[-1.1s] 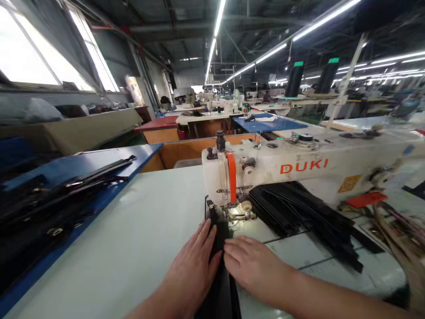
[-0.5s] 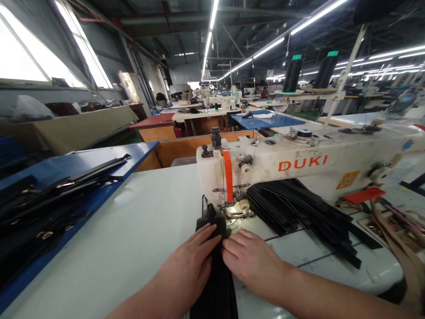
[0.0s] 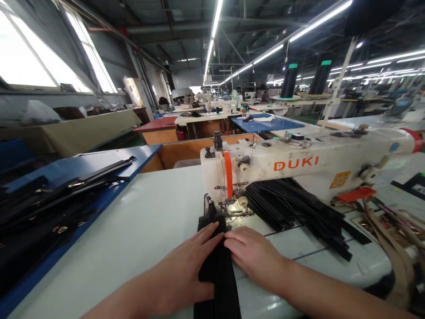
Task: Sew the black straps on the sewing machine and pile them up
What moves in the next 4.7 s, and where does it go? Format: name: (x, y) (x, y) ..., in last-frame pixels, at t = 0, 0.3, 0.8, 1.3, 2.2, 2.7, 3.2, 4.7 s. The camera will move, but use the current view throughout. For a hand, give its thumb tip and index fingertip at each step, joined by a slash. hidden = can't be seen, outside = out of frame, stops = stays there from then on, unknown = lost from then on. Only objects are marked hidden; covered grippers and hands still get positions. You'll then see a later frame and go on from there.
black zipper panel with strap: (219, 279) (212, 284) (218, 274) (217, 266) (218, 268) (217, 272) (220, 272) (223, 268)
left hand: (204, 283)/(223, 236) (205, 251)/(220, 239) (205, 248)/(223, 236) (204, 250)/(224, 236) (206, 250)/(225, 235) (203, 254)/(224, 234) (215, 242)/(224, 228) (218, 241)/(229, 225)
right hand: (228, 251)/(225, 250) (226, 256)/(230, 258) (224, 265)/(229, 267) (224, 267)/(229, 270) (221, 257)/(221, 253) (221, 257)/(221, 254) (224, 255)/(224, 253) (228, 250)/(230, 251)

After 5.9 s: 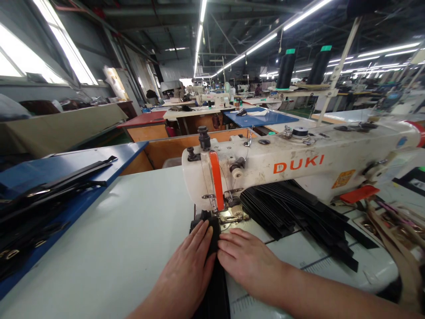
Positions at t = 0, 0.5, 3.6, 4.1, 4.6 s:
black zipper panel with strap: (217, 280) (220, 277) (212, 282) (212, 277) (212, 269)
right hand: (219, 263)/(220, 260) (222, 257)/(223, 255) outside outside outside

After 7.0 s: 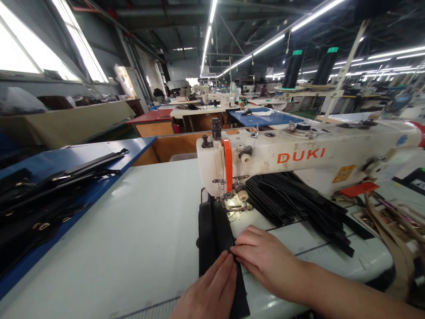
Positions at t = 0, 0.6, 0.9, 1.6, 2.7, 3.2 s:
black zipper panel with strap: (216, 248) (216, 233) (216, 222) (217, 227) (216, 229) (213, 211)
left hand: (230, 302)/(238, 269) (217, 282)/(236, 248) (218, 264)/(232, 236) (220, 276)/(237, 264) (216, 275)/(230, 260) (216, 232)/(225, 229)
right hand: (236, 256)/(235, 263) (233, 237)/(232, 241) (232, 229)/(228, 229) (246, 262)/(242, 262) (242, 264)/(234, 262) (233, 229)/(229, 230)

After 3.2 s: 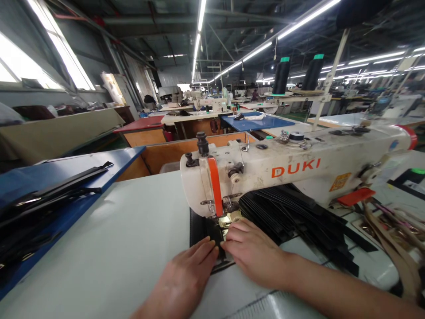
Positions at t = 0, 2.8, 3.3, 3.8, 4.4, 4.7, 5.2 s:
black zipper panel with gold slider: hidden hidden (132, 302) (178, 314) (180, 295) (181, 293) (182, 293)

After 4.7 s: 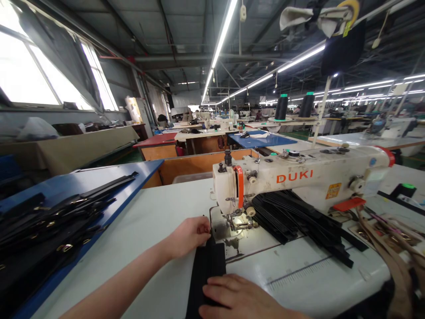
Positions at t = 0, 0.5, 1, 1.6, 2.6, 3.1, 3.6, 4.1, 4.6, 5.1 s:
black zipper panel with gold slider: (207, 275) (207, 274) (209, 275) (223, 274) (221, 279) (213, 285) (206, 291) (208, 292) (218, 297) (223, 288)
black fabric strap: hidden hidden hidden hidden (297, 247) (267, 262) (242, 275) (220, 286) (225, 291) (230, 284)
left hand: (214, 235)/(210, 237) (212, 231)/(207, 234) (212, 214)/(209, 213) (215, 273)/(225, 246) (209, 273)/(217, 245) unknown
right hand: outside/(201, 314) outside/(203, 315) outside/(208, 306) (262, 265)/(249, 254) (331, 291)/(306, 279) unknown

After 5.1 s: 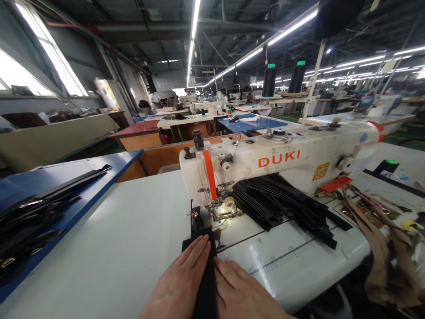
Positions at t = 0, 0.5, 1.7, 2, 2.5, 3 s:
black zipper panel with gold slider: (201, 286) (200, 283) (201, 285) (200, 289) (203, 295) (204, 276)
black fabric strap: (209, 281) (208, 277) (210, 279) (210, 285) (212, 289) (217, 269)
left hand: (192, 277)/(211, 243) (194, 274)/(214, 242) (188, 272)/(213, 248) (188, 268)/(213, 246) (200, 261)/(213, 248) (207, 239)/(216, 230)
right hand: (217, 294)/(198, 275) (212, 292)/(197, 274) (215, 295)/(207, 273) (221, 279)/(215, 268) (214, 279)/(217, 278) (220, 250)/(223, 251)

